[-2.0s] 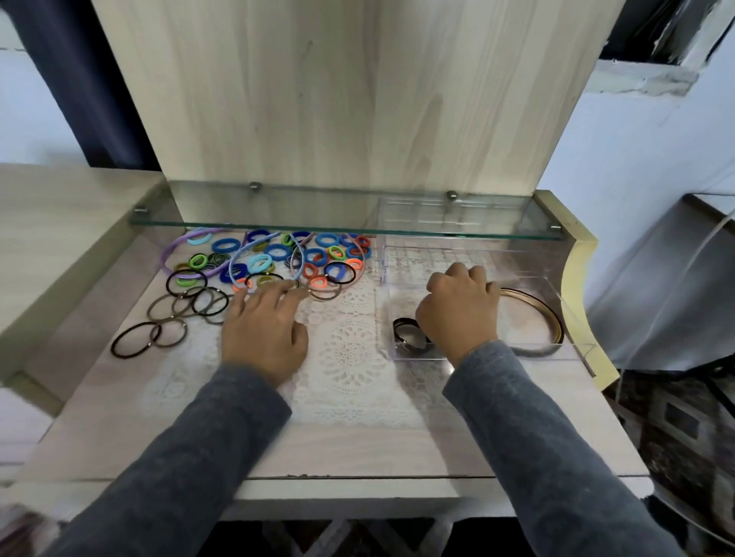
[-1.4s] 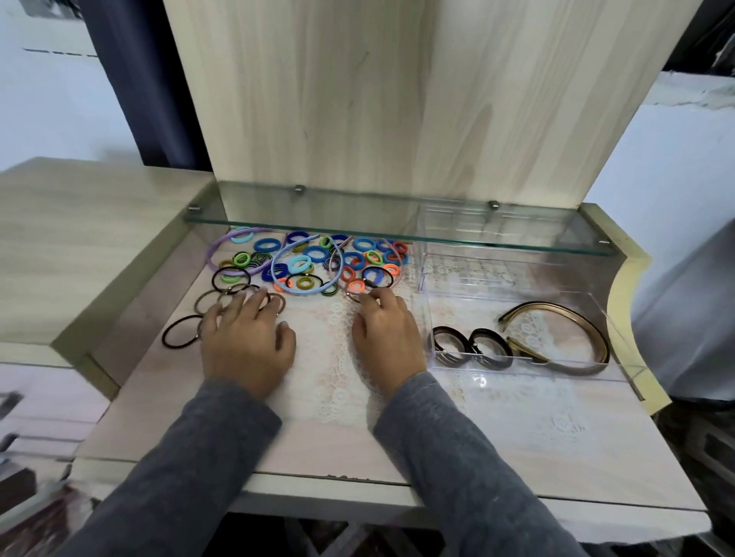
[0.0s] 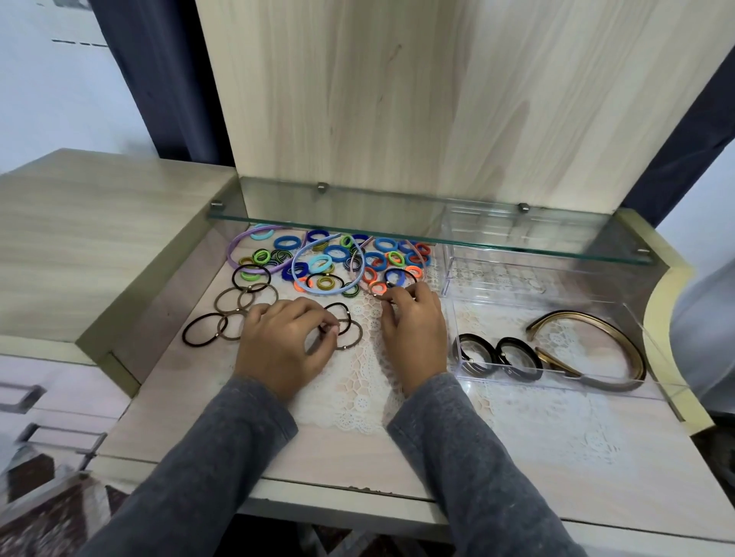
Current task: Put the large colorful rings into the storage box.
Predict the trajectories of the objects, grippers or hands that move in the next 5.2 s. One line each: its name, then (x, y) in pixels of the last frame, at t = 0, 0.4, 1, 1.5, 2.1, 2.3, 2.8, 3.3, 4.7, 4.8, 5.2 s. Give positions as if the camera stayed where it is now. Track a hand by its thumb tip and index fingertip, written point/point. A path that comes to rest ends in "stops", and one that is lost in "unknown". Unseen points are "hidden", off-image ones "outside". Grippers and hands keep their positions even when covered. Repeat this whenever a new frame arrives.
black hair tie: (333, 318) (333, 317) (322, 303) (312, 312) (307, 312) (306, 313) (309, 315) (312, 313) (342, 328) stops
brown hair tie: (382, 289) (382, 290) (371, 286) (341, 317) (339, 329) stops
black hair tie: (400, 279) (400, 279) (400, 279) (400, 279) (400, 279) (400, 279) (400, 279) (398, 278) (394, 283) (393, 281) (376, 276)
left hand: (335, 326)/(331, 326) (353, 320)/(339, 317) (306, 310)/(305, 309) (289, 319)/(291, 318) (293, 322)/(289, 321) (303, 325)/(299, 318) (302, 324)/(294, 323) (295, 318)/(292, 318) (320, 329)/(324, 333) (317, 325)/(322, 327) (284, 314)/(274, 299)
right hand: (389, 303)/(389, 297) (388, 302)/(388, 296) (383, 299)/(380, 294) (361, 327)/(357, 322) (357, 337)/(354, 334) (357, 337)/(354, 335) (360, 339)/(355, 333) (392, 286)/(394, 286) (393, 290)/(398, 287) (394, 291)/(398, 288) (384, 290)/(384, 287)

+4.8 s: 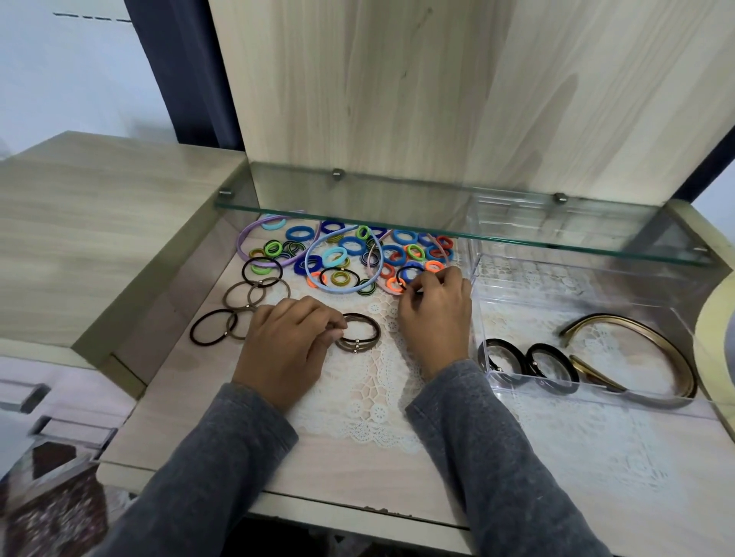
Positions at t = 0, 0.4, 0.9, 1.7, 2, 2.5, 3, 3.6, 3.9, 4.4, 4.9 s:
black hair tie: (412, 277) (395, 273) (357, 317) (356, 324) (356, 324) (356, 324) (356, 324) hidden hidden hidden hidden
brown hair tie: (270, 294) (270, 294) (270, 294) (269, 295) (271, 296) (292, 282) (354, 299) (359, 325) hidden hidden hidden
left hand: (332, 326)/(337, 327) (297, 312)/(286, 296) (277, 310)/(250, 293) (249, 294)/(243, 288) (250, 290)/(245, 292) (283, 274)/(281, 272) (331, 310)/(334, 305) (333, 325)/(340, 321) (318, 313)/(318, 287) (314, 313)/(300, 274) (312, 322)/(301, 295)
right hand: (413, 289)/(418, 285) (404, 288)/(404, 285) (373, 326)/(369, 323) (408, 314)/(408, 290) (397, 312)/(414, 277) (397, 312)/(415, 280) (398, 312)/(414, 281) (401, 310)/(415, 280) (388, 328)/(373, 300) (371, 350)/(368, 339) (371, 345)/(374, 343)

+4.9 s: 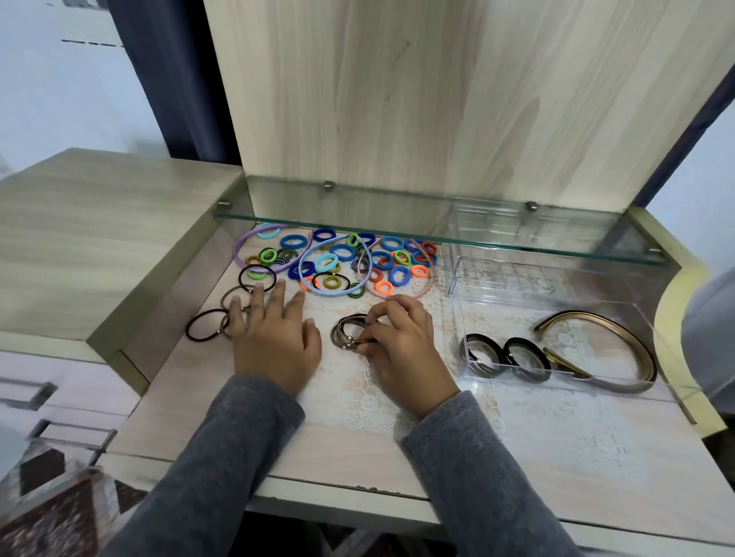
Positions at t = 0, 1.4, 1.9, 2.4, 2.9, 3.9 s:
stack of black and brown hair ties: (351, 332) (376, 294) (375, 296) stops
left hand: (306, 322)/(294, 298) (363, 283)/(378, 282) (362, 286)/(379, 284) (363, 287)/(383, 285) (367, 291)/(383, 285) (359, 290)/(374, 291)
right hand: (361, 342)/(364, 340) (380, 305)/(381, 306) (375, 312)/(374, 311) (380, 311)/(378, 307) (379, 314)/(380, 299) (403, 304)/(402, 296)

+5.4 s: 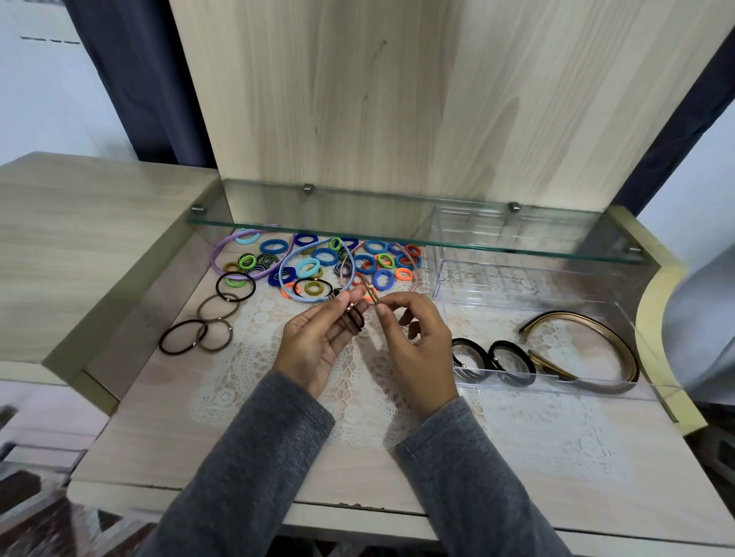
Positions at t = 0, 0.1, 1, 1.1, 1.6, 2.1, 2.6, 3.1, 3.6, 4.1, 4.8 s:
stack of black and brown hair ties: (355, 312) (356, 313) (352, 313) (351, 315) (344, 317) (375, 341) (376, 358) (452, 321) (474, 311) (462, 316) (462, 320)
left hand: (343, 298)/(358, 291) (343, 297)/(358, 291) (336, 292)/(362, 290) (328, 290)/(365, 296) (313, 285)/(361, 293) (373, 330)/(368, 327) (370, 342)/(360, 355) (440, 297)/(419, 302) (460, 301)/(403, 253) (448, 311)/(401, 260) (452, 303)/(414, 272)
right hand: (380, 306)/(379, 303) (377, 308)/(376, 304) (362, 334)/(353, 314) (360, 336)/(353, 322) (347, 344)/(347, 332) (388, 359)/(387, 349) (408, 377)/(400, 379) (491, 341)/(481, 342) (501, 349)/(492, 334) (480, 329)/(464, 322) (474, 327)/(454, 318)

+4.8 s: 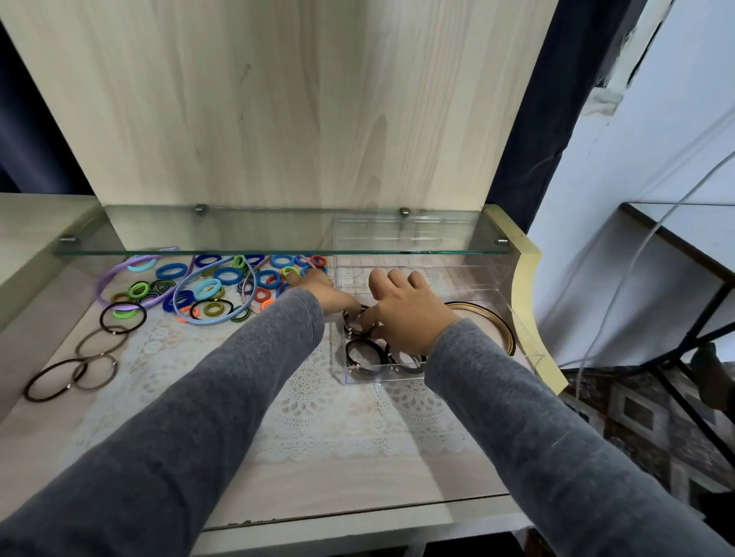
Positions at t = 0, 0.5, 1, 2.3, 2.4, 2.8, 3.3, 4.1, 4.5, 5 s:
brown hair tie: (95, 371) (95, 371) (95, 371) (95, 371) (95, 371) (95, 371) (95, 371) (106, 369) (166, 361) (174, 357)
left hand: (353, 307)/(319, 281) (327, 307)/(326, 305) (332, 308)/(343, 302) (356, 291)/(345, 308) (357, 288)/(349, 305) (330, 284)/(338, 291) (308, 315)/(305, 303) (173, 373)/(132, 346) (211, 371)/(195, 330) (101, 383)/(109, 355)
right hand: (370, 326)/(353, 320) (367, 330)/(356, 323) (402, 302)/(378, 296) (385, 306)/(378, 302) (387, 307)/(381, 305) (387, 320)/(383, 312) (373, 302)/(374, 281) (261, 364)/(266, 343) (255, 359)/(266, 347) (254, 311)/(261, 306)

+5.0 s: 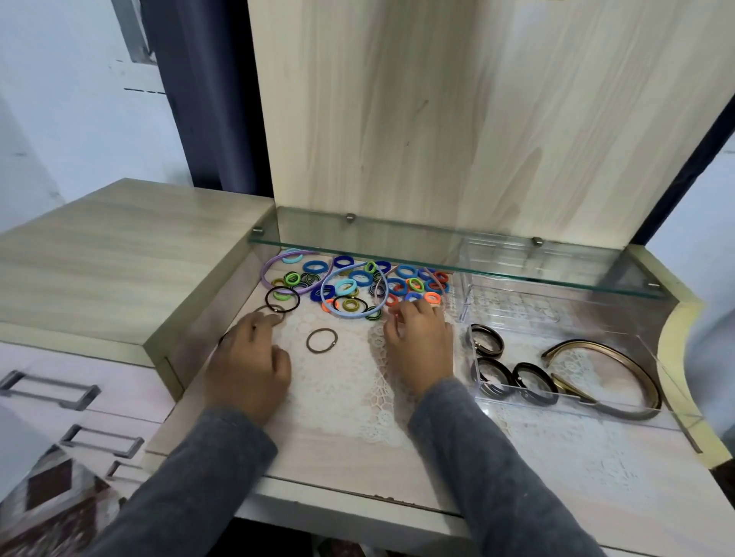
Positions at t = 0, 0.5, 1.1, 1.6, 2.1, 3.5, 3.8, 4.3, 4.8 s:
black hair tie: (350, 306) (350, 303) (348, 290) (321, 338) stops
black hair tie: (233, 338) (245, 338) (268, 341) (268, 340) (267, 341) (324, 336) stops
left hand: (276, 349)/(276, 328) (250, 358)/(250, 350) (256, 356)/(260, 353) (258, 355)/(261, 358) (258, 356)/(259, 358) (311, 345)/(312, 349) (264, 329)/(261, 315) (262, 337)/(266, 329) (265, 336)/(271, 334)
right hand: (393, 313)/(395, 310) (363, 293)/(377, 289) (363, 284)/(360, 286) (341, 337)/(334, 334) (344, 340)/(338, 337) (383, 340)/(389, 317) (383, 335)/(389, 312) (340, 298)/(332, 286) (289, 304)/(284, 302)

